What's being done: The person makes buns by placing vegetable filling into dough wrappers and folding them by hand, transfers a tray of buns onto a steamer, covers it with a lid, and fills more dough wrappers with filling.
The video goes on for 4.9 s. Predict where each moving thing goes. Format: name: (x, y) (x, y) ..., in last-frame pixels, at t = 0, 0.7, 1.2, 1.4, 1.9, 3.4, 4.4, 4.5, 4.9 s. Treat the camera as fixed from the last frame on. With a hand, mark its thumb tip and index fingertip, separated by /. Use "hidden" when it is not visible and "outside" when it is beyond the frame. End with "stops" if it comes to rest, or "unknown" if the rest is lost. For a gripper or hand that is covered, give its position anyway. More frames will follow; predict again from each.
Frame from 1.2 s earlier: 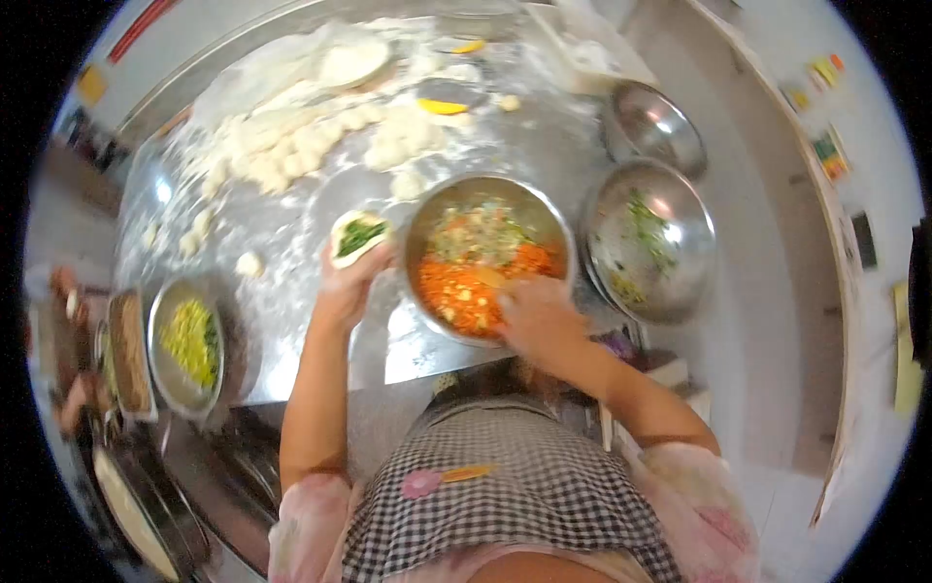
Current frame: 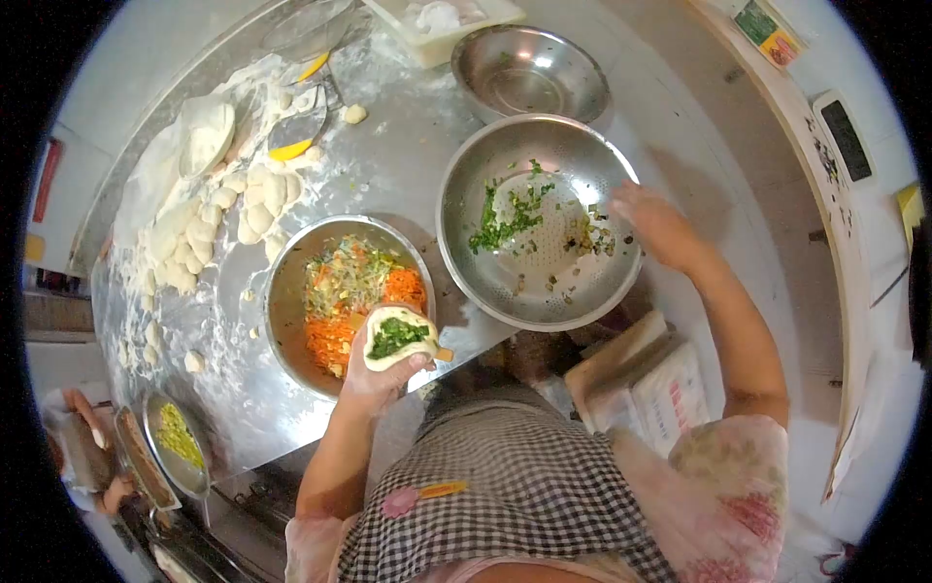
dough wrapper with green filling: (398, 337) (366, 367) (350, 378) (352, 377) (375, 376) (464, 384) (483, 340) (485, 339) (472, 364)
perforated steel colander: (540, 222) (542, 233) (542, 233) (542, 233) (548, 213) (519, 239) stops
clump of chopped greens: (510, 217) (466, 251) (441, 282) (441, 282) (441, 282) (468, 327) (425, 358) (421, 368) (376, 417)
left hand: (423, 357)/(411, 311) (388, 385)/(375, 341) (373, 397)/(360, 352) (374, 398)/(363, 353) (399, 401)/(391, 352) (482, 410)/(486, 375) (503, 360)/(500, 331) (504, 359)/(500, 328) (509, 384)/(502, 339)
right hand: (626, 223)/(608, 206) (507, 197)/(491, 188) (521, 199)/(510, 193) (491, 247)/(492, 243) (583, 320)/(573, 309) (517, 264)/(524, 262) (482, 298)/(489, 296) (481, 301)/(488, 300) (472, 361)/(479, 350)

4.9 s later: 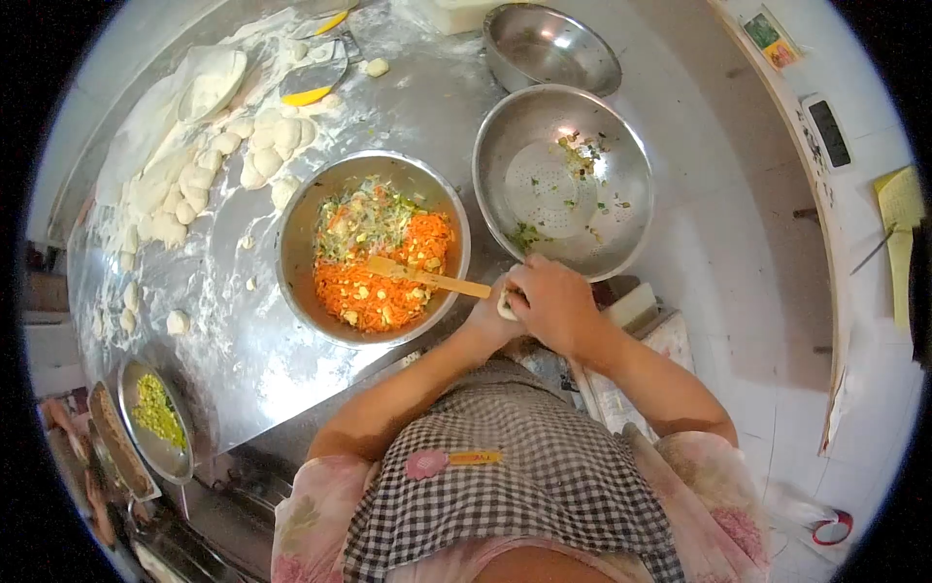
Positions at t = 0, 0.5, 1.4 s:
dough wrapper with green filling: (508, 303) (567, 210) (315, 195)
wooden spatula: (427, 277) (427, 277) (391, 271)
clump of chopped greens: (557, 256) (743, 252) (216, 231)
left hand: (547, 321)/(537, 279) (595, 260)/(585, 185) (358, 225)/(335, 158)
right hand: (515, 295)/(520, 286) (652, 208)/(639, 180) (433, 280)/(437, 272)

